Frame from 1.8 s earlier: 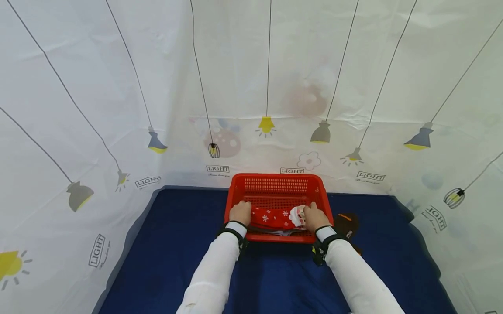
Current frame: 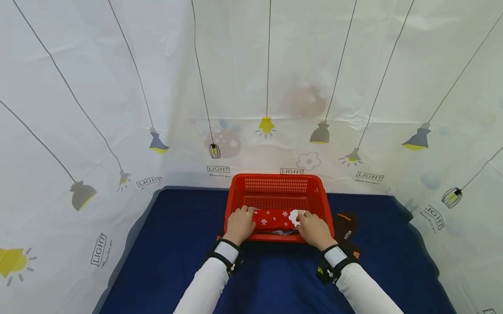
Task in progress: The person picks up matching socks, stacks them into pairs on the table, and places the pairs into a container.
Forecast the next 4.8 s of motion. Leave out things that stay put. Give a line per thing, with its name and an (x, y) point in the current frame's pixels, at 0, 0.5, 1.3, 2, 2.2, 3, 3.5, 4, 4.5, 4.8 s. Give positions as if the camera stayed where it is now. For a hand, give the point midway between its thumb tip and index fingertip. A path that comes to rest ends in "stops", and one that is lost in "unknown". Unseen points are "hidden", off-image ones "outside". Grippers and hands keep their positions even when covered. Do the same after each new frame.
brown sock with orange marks: hidden (216, 257) (216, 257) (216, 257) (219, 255) (220, 254) (222, 253) (225, 255) (239, 264) (249, 265)
left hand: (254, 214) (253, 229) (250, 263) (238, 254) (236, 250) (233, 250) (231, 251) (232, 256) (240, 267) (248, 267)
right hand: (296, 220) (298, 232) (294, 258) (295, 264) (295, 265) (291, 267) (291, 269) (292, 268) stops

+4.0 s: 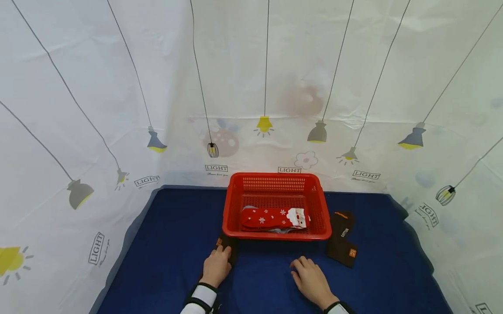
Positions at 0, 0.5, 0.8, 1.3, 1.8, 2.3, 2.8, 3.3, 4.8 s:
brown sock with orange marks: (224, 253) (237, 262) (247, 263) (271, 266) (287, 266) (285, 269) (276, 270) (274, 271) (270, 276)
left hand: (230, 255) (238, 265) (247, 265) (269, 266) (284, 267) (278, 268) (269, 268) (264, 267) (247, 272)
right hand: (290, 266) (290, 266) (294, 266) (299, 263) (303, 261) (303, 262) (295, 262) (285, 260) (286, 262)

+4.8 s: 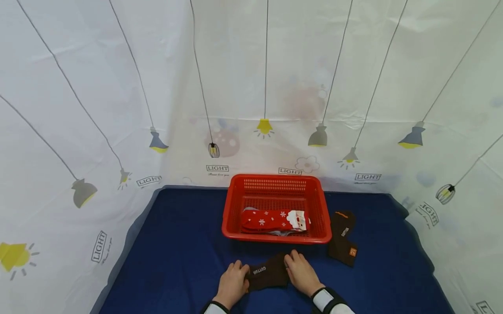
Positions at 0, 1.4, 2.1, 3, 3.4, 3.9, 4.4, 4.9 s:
brown sock with orange marks: (270, 274) (283, 277) (282, 277) stops
left hand: (247, 271) (261, 270) (254, 272) (250, 269) (248, 269) (247, 271) (253, 271) (255, 273)
right hand: (286, 262) (304, 270) (301, 266) (305, 269) (305, 268) (305, 269) (301, 268) (298, 270)

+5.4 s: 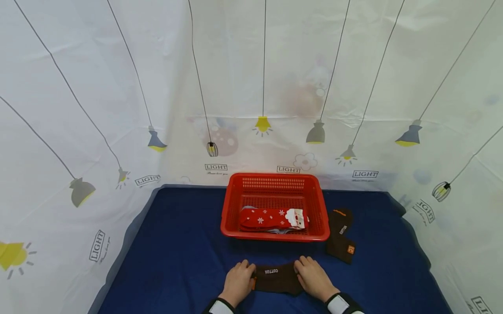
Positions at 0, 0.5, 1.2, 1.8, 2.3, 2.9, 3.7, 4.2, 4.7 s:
brown sock with orange marks: (277, 278) (279, 279) (278, 273) (275, 267) stops
right hand: (296, 269) (302, 271) (297, 262) (288, 254) (287, 253) (301, 273) (302, 278) (301, 277) (304, 273)

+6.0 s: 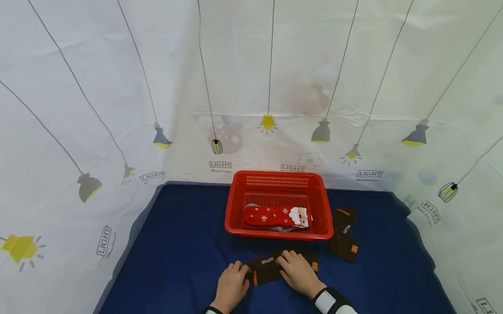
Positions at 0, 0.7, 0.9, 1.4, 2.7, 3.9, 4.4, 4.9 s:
brown sock with orange marks: (277, 266) (280, 263) (280, 263) (281, 262) (272, 261) (271, 264) (278, 265) (288, 266)
left hand: (249, 271) (242, 274) (242, 275) (240, 275) (237, 274) (241, 271) (245, 273) (251, 273)
right hand: (278, 263) (255, 265) (252, 268) (251, 269) (241, 258) (266, 250) (286, 256) (302, 258)

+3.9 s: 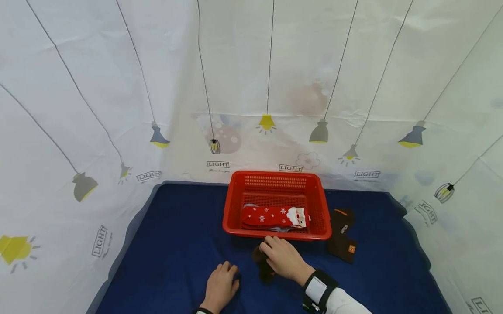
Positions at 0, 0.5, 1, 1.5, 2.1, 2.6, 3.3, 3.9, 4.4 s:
brown sock with orange marks: (269, 264) (276, 266) (286, 266) (298, 267) (302, 267) (307, 270) (306, 268) stops
left hand: (239, 272) (243, 273) (248, 273) (254, 272) (262, 272) (262, 272) (276, 262) (286, 261) (284, 262)
right hand: (264, 250) (284, 256) (300, 259) (311, 260) (322, 260) (337, 261) (327, 264) (325, 270) (326, 271)

